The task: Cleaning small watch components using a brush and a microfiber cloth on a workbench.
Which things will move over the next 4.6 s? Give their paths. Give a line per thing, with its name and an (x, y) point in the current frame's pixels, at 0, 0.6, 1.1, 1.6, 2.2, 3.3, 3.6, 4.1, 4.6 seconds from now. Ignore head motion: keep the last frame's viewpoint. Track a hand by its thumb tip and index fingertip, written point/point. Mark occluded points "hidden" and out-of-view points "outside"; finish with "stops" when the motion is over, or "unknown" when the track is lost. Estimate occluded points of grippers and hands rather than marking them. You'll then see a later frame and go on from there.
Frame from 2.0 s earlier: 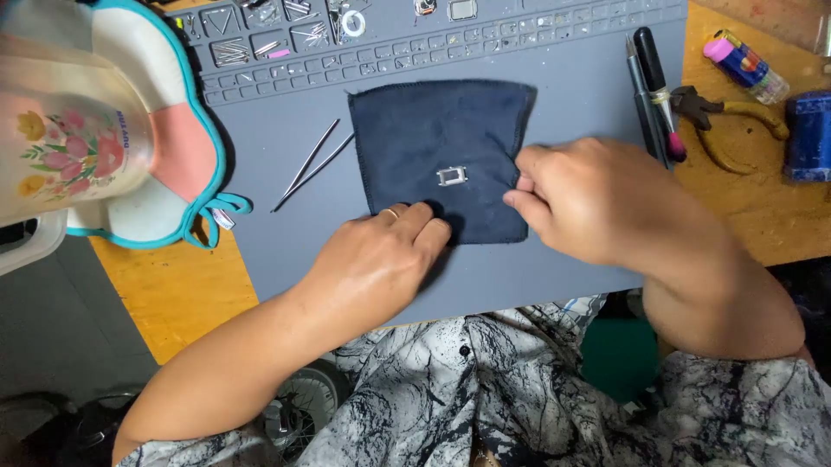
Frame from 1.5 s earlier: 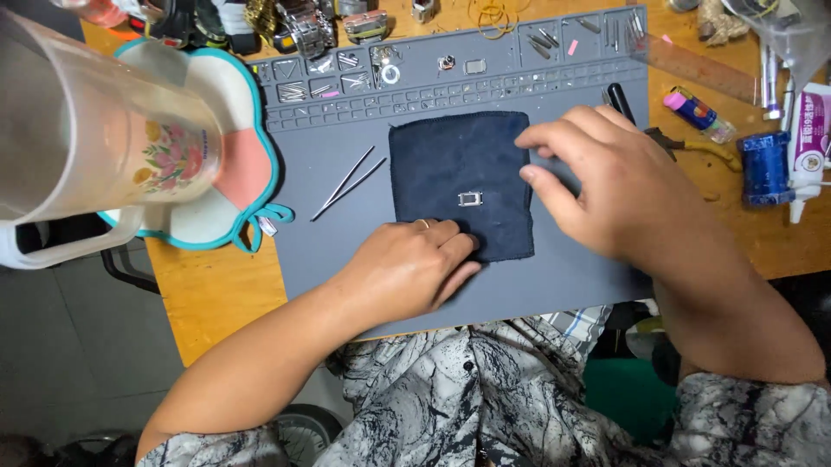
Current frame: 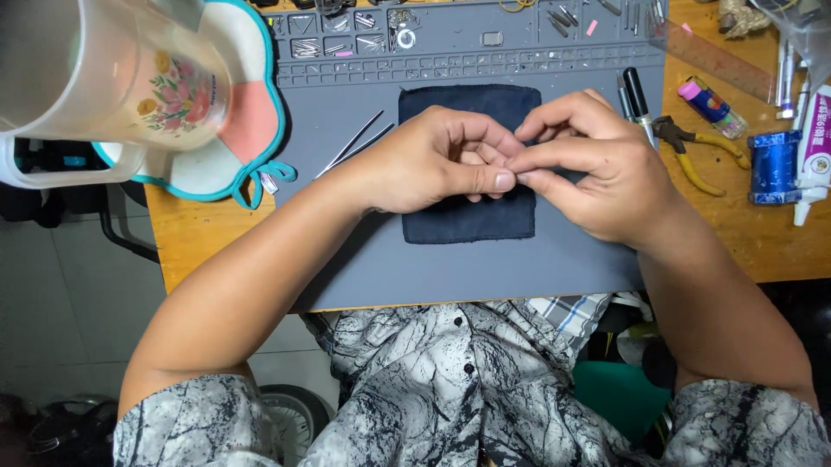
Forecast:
black-handled brush with pink bristles: (639, 104) (639, 104) (639, 104) (647, 74) (657, 36) (607, 33) (542, 97) (327, 251) (624, 17)
tiny pale pink watch dial: hidden hidden (489, 168) (479, 152) (463, 87) hidden hidden hidden (449, 40)
metal tweezers: (353, 147) (353, 147) (353, 147) hidden hidden (332, 103) (308, 115) stops
left hand: (510, 184)/(527, 164) (498, 182)/(519, 106) (497, 179)/(500, 155) (488, 164)/(493, 146) (463, 100)/(467, 83) (355, 141)/(349, 136) (399, 135)/(399, 132) (544, 46)/(537, 44) (451, 52)/(445, 31)
right hand: (516, 169)/(509, 160) (506, 165)/(496, 165) (507, 151)/(498, 150) (590, 105)/(609, 50) (674, 24)/(664, 20) (599, 39)/(604, 10) (515, 104)/(533, 85) (338, 208)/(331, 204) (578, 37)/outside

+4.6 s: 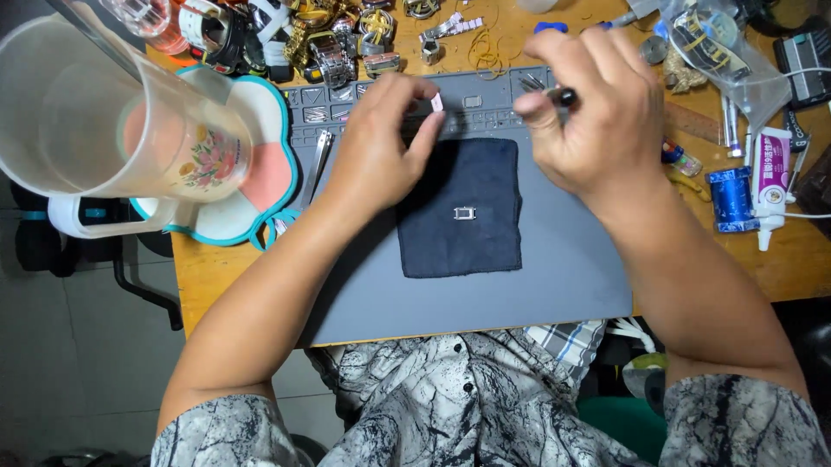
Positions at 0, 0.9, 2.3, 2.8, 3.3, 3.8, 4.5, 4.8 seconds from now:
black-handled brush with pink bristles: (556, 96) (514, 90) (515, 111) (527, 102) (531, 92) (525, 101) (496, 254) (495, 258)
tiny pale pink watch dial: (438, 102) (451, 88) (454, 106) (459, 105) (460, 109) (460, 110) (456, 102) (463, 111)
left hand: (437, 115)/(432, 99) (447, 105)/(454, 83) (458, 124)/(464, 97) (459, 125)/(462, 101) (458, 127)/(463, 104) (459, 127)/(465, 109) (453, 121)/(456, 104) (460, 130)/(463, 111)
right hand: (528, 108)/(532, 54) (502, 86)/(501, 86) (506, 111)/(506, 105) (520, 101)/(518, 97) (520, 88)/(522, 83) (511, 97)/(517, 97) (496, 277)/(486, 274) (513, 273)/(483, 271)

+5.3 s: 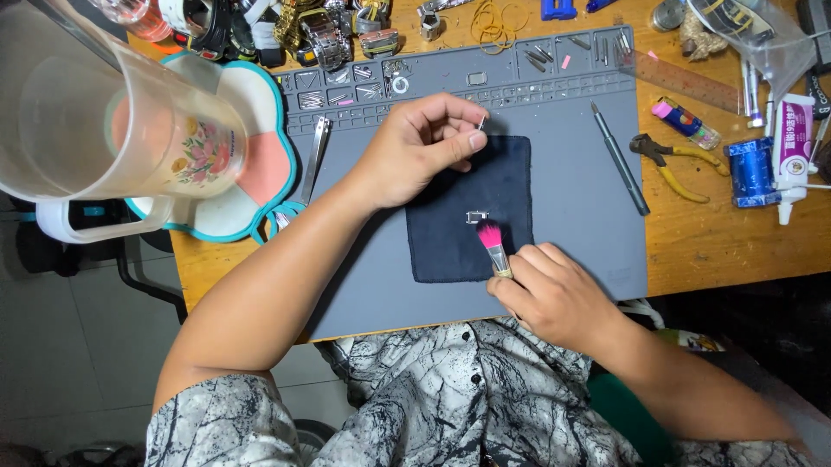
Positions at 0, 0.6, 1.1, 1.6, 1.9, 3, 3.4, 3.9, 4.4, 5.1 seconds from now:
black-handled brush with pink bristles: (501, 267) (575, 193) (558, 106) (556, 104) (543, 104) (535, 143) (536, 127) (528, 125) (535, 129) (541, 122)
tiny pale pink watch dial: (483, 122) (482, 131) (469, 102) (475, 115) (473, 112) (477, 116) (477, 121) (480, 127) (474, 121) (475, 118)
small silver rectangular watch case: (476, 217) (484, 233) stops
left hand: (480, 140)/(485, 120) (481, 148)/(485, 131) (465, 117)/(474, 100) (471, 130)/(479, 112) (469, 129)/(478, 110) (476, 131)/(481, 116) (476, 133)/(480, 118) (479, 142)/(483, 123) (477, 132)/(480, 115) (469, 133)/(478, 114)
right hand: (499, 290)/(497, 285) (554, 219)/(539, 192) (532, 104)/(533, 93) (538, 99)/(537, 90) (524, 105)/(527, 91) (493, 117)/(510, 129) (509, 98)/(517, 118) (505, 101)/(512, 119) (489, 122)/(512, 124) (499, 127)/(521, 117)

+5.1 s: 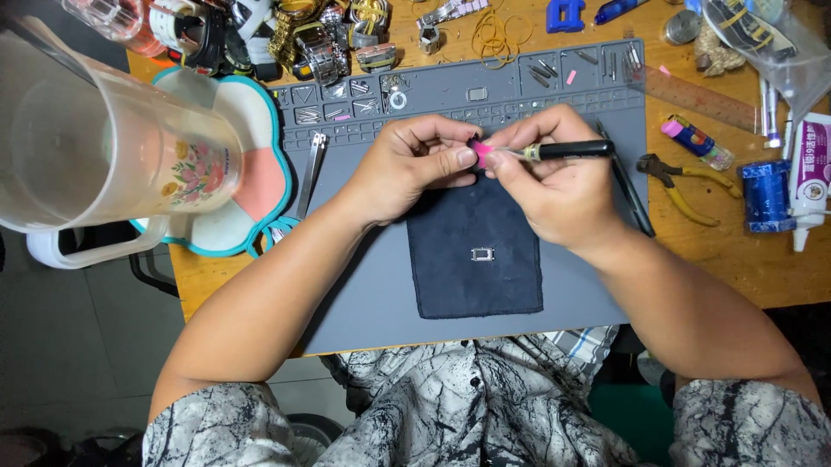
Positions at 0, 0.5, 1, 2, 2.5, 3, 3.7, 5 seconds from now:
black-handled brush with pink bristles: (539, 152) (545, 146) (549, 155) (530, 148) (526, 168) (528, 156) (515, 181) (536, 169)
left hand: (466, 157)/(476, 137) (469, 159)/(475, 144) (467, 158)/(475, 140) (465, 150)/(462, 138) (470, 154)/(461, 140) (471, 155)/(459, 147) (469, 162)/(463, 149) (472, 162)/(472, 146)
right hand: (495, 156)/(518, 147) (499, 151)/(521, 145) (515, 157)/(524, 146) (500, 140)/(496, 138) (490, 162)/(495, 152) (502, 145)/(500, 139) (483, 171)/(483, 168) (494, 172)/(500, 165)

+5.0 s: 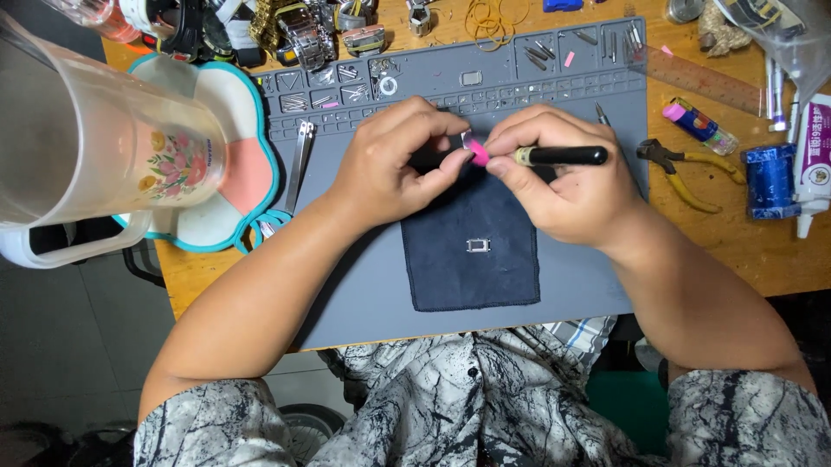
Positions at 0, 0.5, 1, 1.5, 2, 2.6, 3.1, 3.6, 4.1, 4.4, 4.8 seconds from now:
black-handled brush with pink bristles: (532, 156) (542, 137) (540, 155) (541, 162) (545, 138) (548, 134) (541, 126) (551, 146) (537, 154) (548, 148) (541, 152)
right hand: (488, 159)/(494, 151) (500, 141)/(503, 138) (496, 154)/(499, 151) (495, 157)/(501, 153) (508, 127)/(510, 128) (509, 125)/(512, 125) (500, 119)/(504, 122) (508, 131)/(511, 135) (490, 142)/(494, 146) (502, 140)/(506, 139) (501, 137)/(501, 137)

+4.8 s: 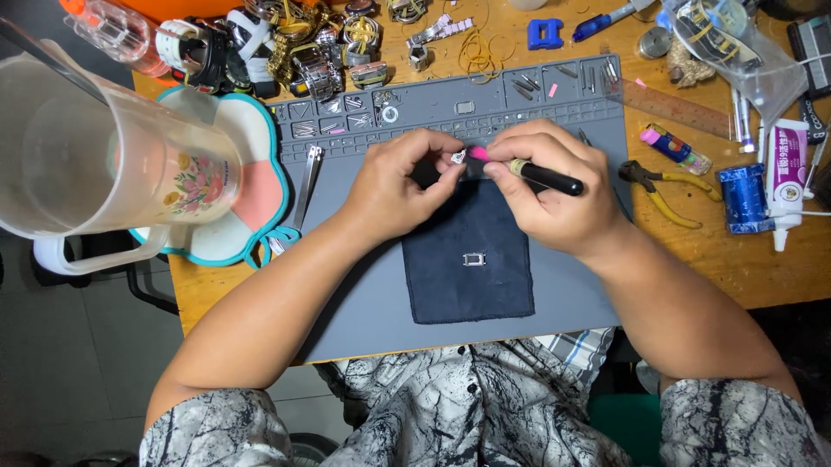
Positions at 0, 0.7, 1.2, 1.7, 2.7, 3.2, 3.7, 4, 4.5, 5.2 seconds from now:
black-handled brush with pink bristles: (525, 169) (526, 159) (522, 160) (515, 165) (524, 162) (524, 160) (518, 167) (519, 169) (512, 171) (532, 152)
left hand: (456, 168)/(459, 150) (454, 163)/(467, 146) (454, 159)/(462, 134) (453, 152)/(461, 126) (456, 165)/(463, 143) stops
right hand: (489, 156)/(489, 156) (492, 152)/(491, 152) (488, 151)/(491, 148) (480, 155)/(483, 154) (481, 154)/(483, 152) (483, 156)/(485, 153) (478, 165)/(480, 162) (479, 164)/(480, 162) (472, 169)/(474, 166) (495, 147)/(493, 139)

